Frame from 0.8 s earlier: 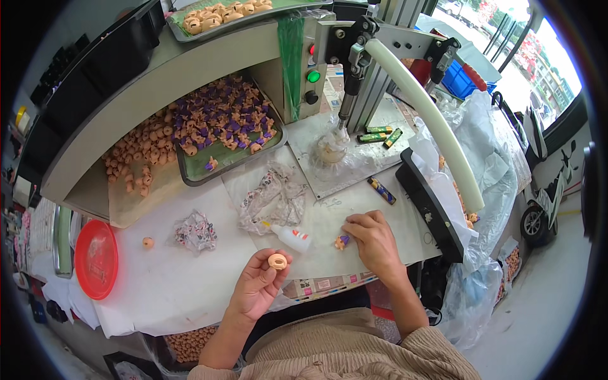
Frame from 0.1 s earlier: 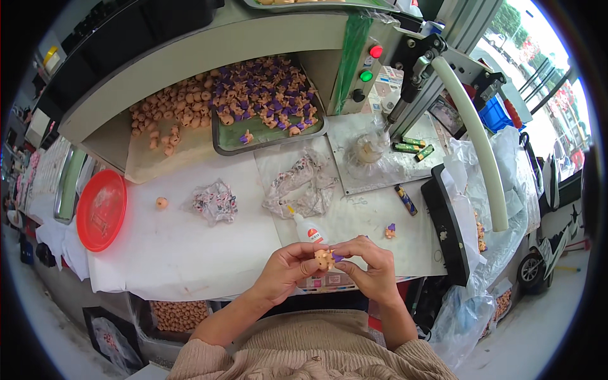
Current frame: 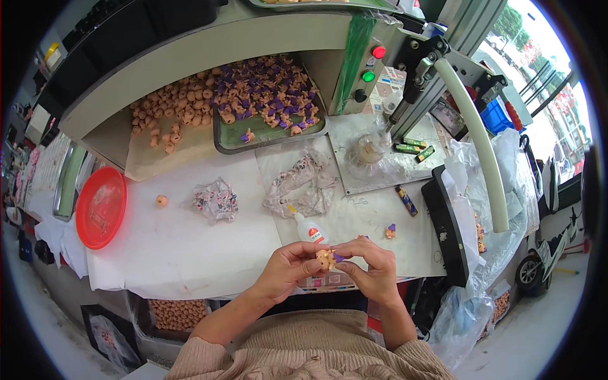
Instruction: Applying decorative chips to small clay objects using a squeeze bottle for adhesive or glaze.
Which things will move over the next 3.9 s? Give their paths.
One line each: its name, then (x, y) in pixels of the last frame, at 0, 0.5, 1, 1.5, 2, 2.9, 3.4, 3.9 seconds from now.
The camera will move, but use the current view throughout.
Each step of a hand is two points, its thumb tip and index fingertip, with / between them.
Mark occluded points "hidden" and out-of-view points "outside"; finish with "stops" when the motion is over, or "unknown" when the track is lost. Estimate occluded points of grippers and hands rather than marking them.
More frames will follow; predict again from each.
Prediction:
peach doll head: (324, 258) (328, 259) (322, 247) (297, 213) (375, 151) (385, 156) hidden hidden
small purple doll body: (336, 257) (341, 261) (329, 235) (287, 201) (373, 140) hidden hidden hidden
press lever with long white handle: (480, 135) (480, 135) (475, 29) (408, 1) (408, 1) (478, 36) (483, 132) (480, 129)
assembled purple and peach doll: hidden hidden hidden (385, 148) (509, 217) hidden hidden hidden
left hand: (318, 262)/(325, 249) (323, 262)/(330, 251) (311, 246)/(321, 234) (294, 215)/(303, 199) (380, 155)/(375, 148) (387, 159)/(382, 143) (293, 166)/(293, 139) (157, 174)/(142, 157)
right hand: (339, 265)/(339, 252) (344, 268)/(345, 256) (495, 19)/outside (386, 169)/(385, 158) (493, 216)/(501, 206) (508, 17)/(512, 6) (504, 214)/(515, 169) (377, 236)/(373, 225)

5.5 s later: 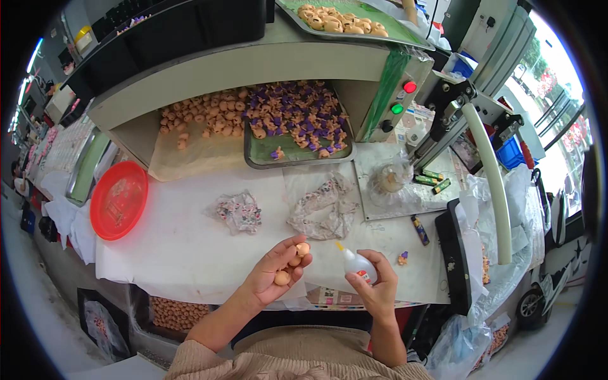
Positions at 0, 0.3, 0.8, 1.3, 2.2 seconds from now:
white squeeze bottle with yellow nozzle: (359, 267) (368, 277) (362, 275) (364, 277) (366, 279)
handful of peach doll heads: (293, 263) (304, 267) (309, 269) stops
left hand: (293, 250)/(301, 239) (304, 250)/(314, 246) (306, 251)/(318, 252) (307, 253)/(322, 252) (312, 256)/(323, 248)
right hand: (347, 276)/(360, 258) (347, 285)/(370, 271) (339, 284)/(361, 269) (342, 285)/(365, 270) (349, 285)/(370, 272)

